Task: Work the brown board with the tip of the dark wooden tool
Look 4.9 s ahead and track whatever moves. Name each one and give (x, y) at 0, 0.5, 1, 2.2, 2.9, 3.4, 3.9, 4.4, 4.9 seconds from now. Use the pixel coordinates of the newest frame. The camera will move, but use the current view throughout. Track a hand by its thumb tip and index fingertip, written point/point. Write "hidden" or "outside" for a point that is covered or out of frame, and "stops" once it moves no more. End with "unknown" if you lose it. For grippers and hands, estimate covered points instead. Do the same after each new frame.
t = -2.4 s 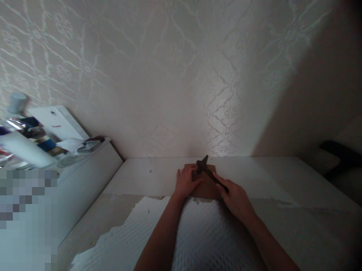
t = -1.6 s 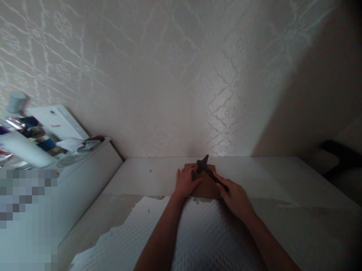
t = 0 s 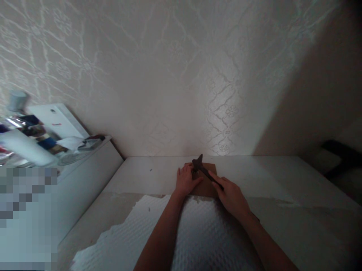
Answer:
dark wooden-handled hammer: (214, 181) (219, 179) (221, 180) (220, 180) (220, 180) (220, 180) (220, 180) (227, 176) (235, 178)
right hand: (216, 183)/(209, 172) (218, 182)/(213, 171) (220, 182)/(215, 172) (220, 183)/(215, 172) (220, 184)/(215, 173) (220, 184)/(215, 172) (220, 183)/(215, 172) (227, 179)/(223, 169) (235, 181)/(233, 174)

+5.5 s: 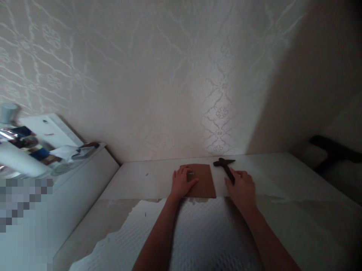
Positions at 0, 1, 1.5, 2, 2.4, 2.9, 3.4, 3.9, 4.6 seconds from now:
dark wooden-handled hammer: (232, 178) (237, 187) (237, 187) (237, 187) (237, 187) (237, 187) (237, 187) (233, 180) (220, 179)
left hand: (196, 180)/(192, 173) (146, 170)/(141, 167) (151, 170)/(150, 171) (195, 167)/(196, 166) (193, 169)/(195, 168) (193, 172)/(195, 171) (194, 173)/(196, 172) stops
right hand: (226, 179)/(228, 171) (207, 183)/(207, 174) (207, 183)/(207, 174) (207, 183)/(207, 174) (207, 183)/(207, 175) (207, 184)/(207, 175) (207, 185)/(207, 176) (231, 179)/(233, 171) (221, 181)/(215, 170)

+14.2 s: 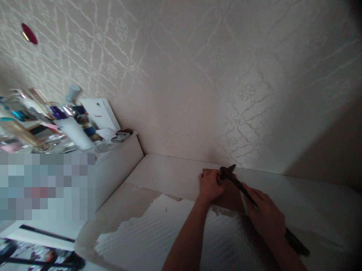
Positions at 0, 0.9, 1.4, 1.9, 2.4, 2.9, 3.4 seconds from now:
dark wooden-handled hammer: (247, 196) (245, 195) (245, 195) (249, 195) (255, 194) (288, 199) (290, 201)
left hand: (222, 186)/(221, 176) (222, 186)/(220, 176) (221, 186)/(220, 177) (221, 186)/(221, 176) (221, 185)/(221, 177) (220, 185)/(220, 177) (216, 178)/(216, 174)
right hand: (248, 198)/(242, 183) (247, 198)/(242, 184) (247, 198)/(242, 185) (249, 196)/(245, 183) (252, 196)/(250, 182) (276, 192)/(285, 180) (288, 202)/(292, 197)

